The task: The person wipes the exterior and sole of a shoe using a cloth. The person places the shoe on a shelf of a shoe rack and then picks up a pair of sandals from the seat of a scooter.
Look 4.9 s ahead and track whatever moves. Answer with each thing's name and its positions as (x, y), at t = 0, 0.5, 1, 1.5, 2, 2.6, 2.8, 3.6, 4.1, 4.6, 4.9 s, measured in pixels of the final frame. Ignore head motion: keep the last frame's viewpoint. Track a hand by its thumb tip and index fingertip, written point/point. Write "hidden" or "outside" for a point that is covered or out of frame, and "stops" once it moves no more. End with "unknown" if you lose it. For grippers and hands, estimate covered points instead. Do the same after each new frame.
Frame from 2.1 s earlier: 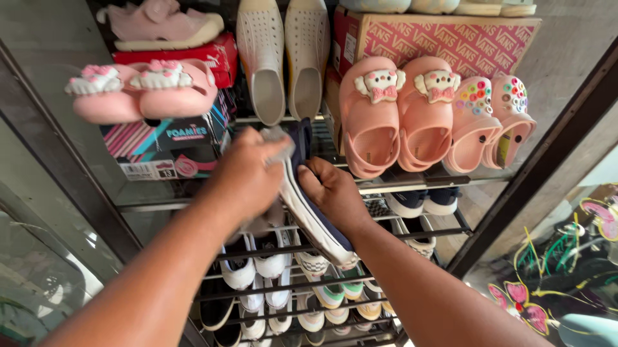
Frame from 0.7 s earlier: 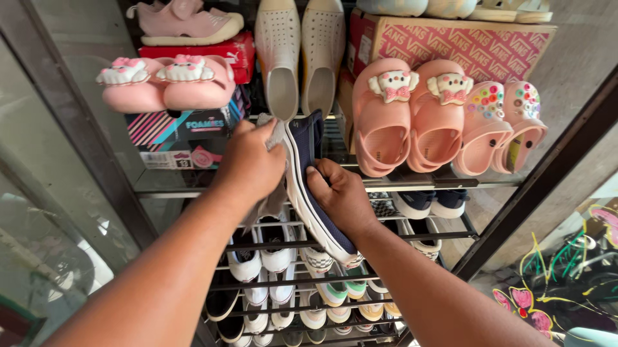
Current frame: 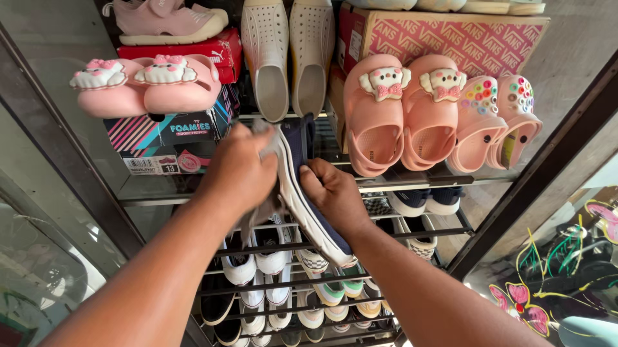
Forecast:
navy slip-on shoe with white sole: (307, 193) (305, 189) (301, 195) (299, 205) (311, 206) (315, 239) (311, 231) (322, 204) (339, 229) (344, 255) (331, 235)
grey cloth: (263, 183) (283, 214) (263, 175) (261, 191) (277, 158) (290, 227) (284, 180) (261, 238) (286, 151) (323, 216) (264, 164)
left hand: (270, 153)/(269, 127) (285, 212)/(289, 176) (272, 186)/(265, 150) (275, 211)/(259, 164) (290, 181)/(274, 136) (297, 189)/(313, 156) (289, 145)/(278, 102) (253, 194)/(266, 150) (235, 180)/(276, 151) (284, 246)/(328, 229) (242, 194)/(282, 172)
right hand: (302, 172)/(308, 187) (305, 171)/(308, 183) (305, 200)/(315, 177) (285, 130)/(287, 150) (306, 149)/(296, 143) (325, 154)/(311, 156) (334, 163)/(317, 162) (356, 142)/(337, 142) (381, 139)/(352, 142) (356, 160)/(336, 166) (358, 145)/(341, 163)

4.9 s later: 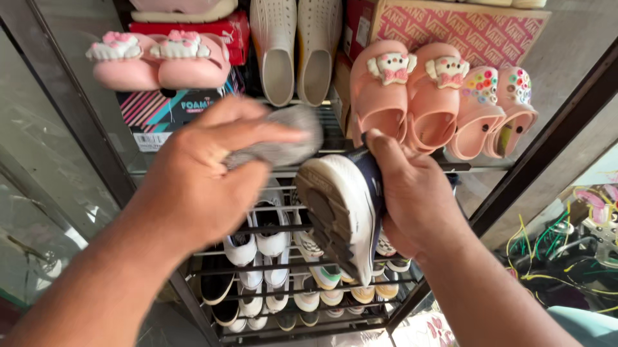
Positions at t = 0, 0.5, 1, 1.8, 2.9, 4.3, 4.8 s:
navy slip-on shoe with white sole: (343, 212) (275, 127) (315, 170) (331, 174) (326, 184) (328, 170) (322, 166)
grey cloth: (285, 140) (255, 227) (274, 234) (283, 162) (310, 165) (295, 165) (300, 184)
left hand: (263, 167)/(301, 147) (242, 138)/(252, 108) (267, 199)/(276, 180) (295, 129)/(302, 110) (293, 163)/(309, 159) (298, 158)/(303, 134) (299, 161)/(300, 129)
right hand: (371, 127)/(355, 144) (317, 132)/(311, 126) (362, 185)/(349, 167) (338, 230)/(368, 191) (337, 235)/(357, 193) (339, 217)/(371, 185) (333, 191)/(359, 172)

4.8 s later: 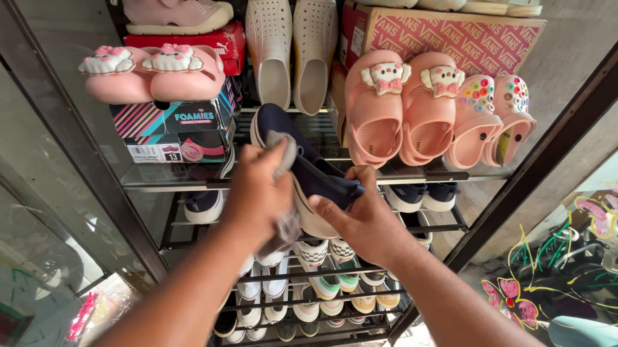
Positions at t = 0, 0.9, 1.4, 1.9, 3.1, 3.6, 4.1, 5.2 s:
navy slip-on shoe with white sole: (304, 173) (301, 164) (302, 160) (300, 159) (299, 155) (298, 155) (295, 166) (308, 159)
grey cloth: (282, 193) (287, 219) (289, 217) (291, 213) (262, 206) (271, 250) (270, 244) (247, 229)
left hand: (281, 169)/(281, 136) (320, 196)/(295, 156) (324, 194)/(294, 155) (324, 192)/(296, 153) (267, 160)/(269, 142) (275, 200)/(293, 180) (262, 205)/(269, 186) (239, 190)/(249, 168)
right hand: (316, 200)/(343, 179) (401, 142)/(397, 129) unknown

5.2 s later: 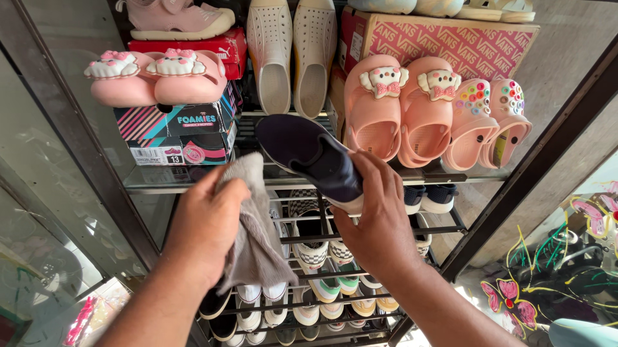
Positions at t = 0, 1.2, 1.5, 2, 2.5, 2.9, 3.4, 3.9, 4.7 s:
navy slip-on shoe with white sole: (311, 159) (300, 190) (301, 198) (307, 190) (315, 186) (314, 189) (320, 185) (329, 179) (289, 150)
grey cloth: (251, 227) (244, 202) (277, 222) (278, 214) (268, 180) (268, 172) (282, 180) (277, 216) (316, 207)
left hand: (244, 189)/(254, 168) (272, 158)/(288, 139) (292, 184)/(307, 163) (295, 174)/(309, 149) (294, 151)/(309, 133) (280, 143)/(290, 123) (305, 145)/(314, 125) (301, 150)/(314, 139) (320, 200)/(322, 184)
right hand: (337, 207)/(358, 152) (337, 239)/(307, 219) (343, 238)/(309, 215) (343, 235)/(312, 209) (350, 232)/(320, 205) (351, 246)/(327, 219) (350, 241)/(329, 206) (336, 225)/(365, 170) (317, 215)/(335, 149)

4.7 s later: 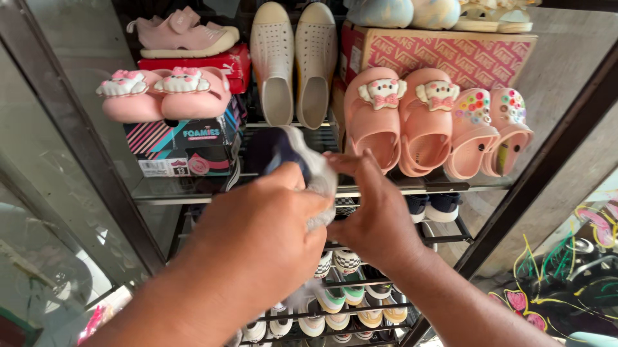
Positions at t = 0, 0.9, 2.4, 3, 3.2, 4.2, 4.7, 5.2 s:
navy slip-on shoe with white sole: (290, 164) (315, 153) (328, 179) (326, 181) (320, 184) (318, 193) (326, 195) (351, 225)
grey cloth: (314, 217) (275, 124) (315, 195) (308, 195) (258, 212) (259, 153) (278, 181) (265, 157)
left hand: (317, 210)/(320, 195) (280, 152)/(290, 112) (311, 201)/(321, 170) (306, 196)/(309, 174) (265, 161)/(266, 140) (272, 167)/(267, 140) (276, 163)/(278, 147) (280, 112)/(280, 102)
right hand: (317, 225)/(333, 162) (306, 196)/(361, 157) (361, 200)/(356, 217) (359, 194)/(354, 212) (355, 199)/(353, 213) (341, 241)/(370, 194) (339, 241)/(368, 201) (379, 284)/(402, 241)

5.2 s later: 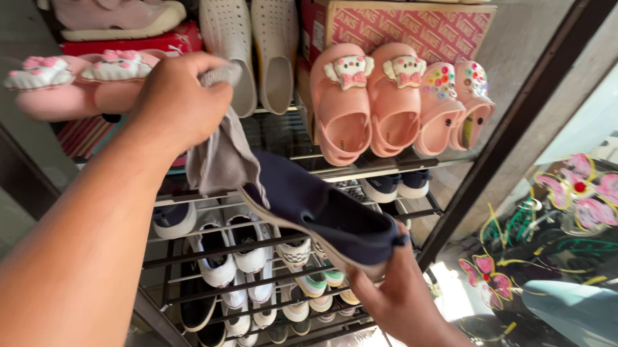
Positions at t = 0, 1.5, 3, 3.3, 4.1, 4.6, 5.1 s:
navy slip-on shoe with white sole: (319, 212) (256, 202) (232, 201) (231, 199) (225, 204) (217, 198) (210, 193)
grey cloth: (222, 145) (249, 131) stops
navy slip-on shoe with white sole: (174, 218) (166, 208) (162, 211) (162, 211) (162, 211) (160, 203) (171, 205)
left hand: (229, 94)/(229, 81) (183, 225)/(154, 194) (244, 227)/(221, 206) (244, 225)/(218, 208) (238, 220)/(215, 207) (213, 204)/(190, 182) (176, 203)/(161, 189)
right hand: (351, 270)/(372, 223) (260, 240)/(289, 213) (236, 191)/(239, 183) (239, 196)/(241, 188) (236, 173)/(236, 165) (220, 185)/(225, 180) (206, 195)/(217, 186)

